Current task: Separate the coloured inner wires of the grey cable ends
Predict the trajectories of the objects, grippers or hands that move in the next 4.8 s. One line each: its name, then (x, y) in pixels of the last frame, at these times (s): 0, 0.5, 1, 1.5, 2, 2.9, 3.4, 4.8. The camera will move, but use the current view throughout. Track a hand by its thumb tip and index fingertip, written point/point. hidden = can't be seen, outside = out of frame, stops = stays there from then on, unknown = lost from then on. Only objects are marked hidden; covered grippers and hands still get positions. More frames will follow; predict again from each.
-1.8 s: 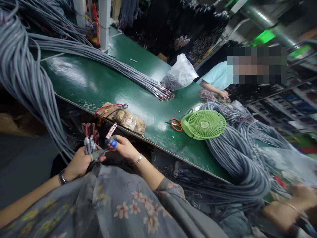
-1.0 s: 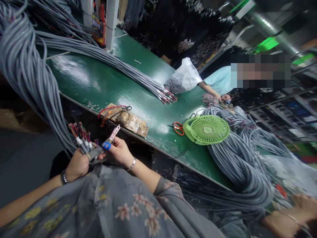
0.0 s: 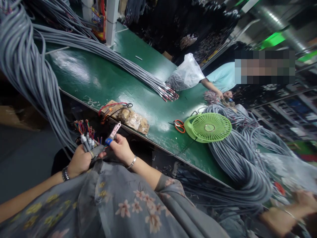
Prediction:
bundle of grey cables with coloured wire ends: (87, 144) (87, 144) (92, 136) (94, 133) (96, 132) (93, 136) (90, 141) (91, 137)
left hand: (108, 149)/(101, 153) (108, 148)/(100, 154) (113, 146)/(102, 152) (113, 142)/(104, 148) (115, 144)/(103, 150) (117, 144)/(107, 151) (114, 146)/(105, 150) (114, 142)/(106, 146)
right hand: (100, 140)/(107, 141) (100, 140)/(106, 142) (116, 122)/(111, 131) (116, 122)/(114, 131) (117, 116)/(108, 125) (117, 118)/(107, 128) (120, 117)/(109, 126) (116, 117)/(108, 126)

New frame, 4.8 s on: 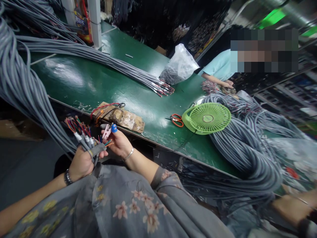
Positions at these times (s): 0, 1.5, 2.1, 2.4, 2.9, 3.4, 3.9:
bundle of grey cables with coloured wire ends: (85, 142) (87, 149) (75, 148) (74, 148) (81, 140) (87, 139) (80, 145)
left hand: (108, 145)/(101, 150) (108, 155)/(100, 160) (101, 148)/(91, 154) (98, 147)/(91, 151) (103, 149)/(97, 153) (109, 147)/(101, 151) (107, 150)/(100, 152)
right hand: (109, 119)/(103, 128) (96, 149)/(102, 146) (93, 146)/(101, 145) (95, 147)/(102, 147) (111, 121)/(104, 132) stops

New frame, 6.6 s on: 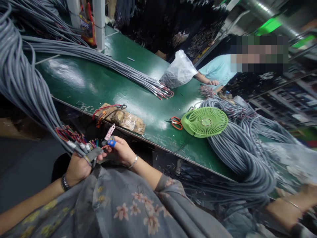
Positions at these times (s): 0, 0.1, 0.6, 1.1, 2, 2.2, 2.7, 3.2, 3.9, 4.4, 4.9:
bundle of grey cables with coloured wire ends: (78, 149) (77, 147) (83, 144) (86, 144) (81, 148) (82, 150) (79, 150) (77, 145) (77, 145) (79, 145) (82, 145)
right hand: (105, 138)/(108, 144) (111, 129)/(108, 139) (113, 126)/(108, 135) (113, 118)/(107, 129) (113, 129)/(104, 140) (105, 149)/(104, 148) (101, 148)/(104, 147) (102, 148)/(103, 147) (101, 146)/(107, 149) (107, 128)/(105, 136) (112, 120)/(105, 129)

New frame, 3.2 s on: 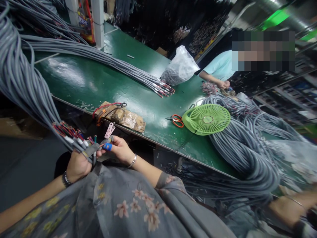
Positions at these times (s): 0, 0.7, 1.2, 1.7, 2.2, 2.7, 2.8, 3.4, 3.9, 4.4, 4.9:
bundle of grey cables with coloured wire ends: (77, 144) (78, 144) (80, 143) (83, 144) (79, 149) (78, 148) (78, 147) (79, 143) (78, 147) (90, 154) (75, 162)
left hand: (103, 145)/(96, 150) (105, 146)/(97, 148) (108, 144)/(101, 147) (109, 145)/(102, 147) (105, 148)/(98, 150) (107, 153)/(96, 152) (106, 155)/(98, 150) (107, 148)/(100, 142) (104, 149)/(98, 146) (105, 156)/(100, 159) (87, 172)/(86, 165)
right hand: (103, 147)/(103, 146) (102, 145)/(108, 147) (107, 127)/(106, 135) (112, 119)/(106, 128) (108, 144)/(106, 145) (102, 143)/(106, 145) (101, 142)/(105, 144) (111, 120)/(105, 129) (116, 121)/(109, 133) (99, 155)/(104, 151) (69, 174)/(85, 165)

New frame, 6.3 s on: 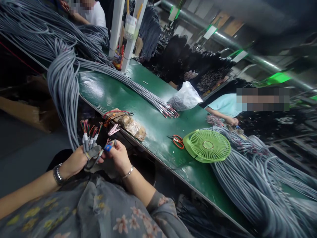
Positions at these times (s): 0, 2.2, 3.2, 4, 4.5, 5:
bundle of grey cables with coloured wire ends: (89, 143) (83, 139) (87, 140) (89, 138) (90, 133) (96, 133)
left hand: (106, 149)/(99, 157) (102, 145)/(96, 148) (105, 149)/(98, 151) (103, 150)/(97, 153) (104, 147)/(98, 148) (109, 143)/(105, 143)
right hand: (103, 146)/(109, 148) (100, 146)/(104, 151) (105, 143)/(107, 147) (98, 141)/(104, 144) (118, 128)/(114, 139) (118, 123)/(111, 133)

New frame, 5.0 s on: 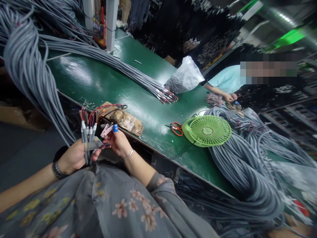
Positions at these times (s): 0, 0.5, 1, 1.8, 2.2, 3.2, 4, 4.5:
bundle of grey cables with coloured wire ends: (88, 136) (88, 136) (84, 138) (79, 140) (81, 139) (78, 142) (81, 143) (88, 145)
left hand: (104, 146)/(99, 145) (104, 146)/(98, 148) (105, 147)/(97, 150) (100, 149)/(94, 149) (104, 146)/(96, 146) (100, 151)/(94, 151) (102, 150)/(95, 152) (104, 154)/(99, 157)
right hand: (111, 120)/(105, 131) (113, 118)/(105, 130) (109, 122)/(105, 132) (111, 120)/(105, 131) (111, 121)/(105, 130) (106, 130)/(104, 138) (107, 126)/(104, 139) (100, 144)/(102, 146)

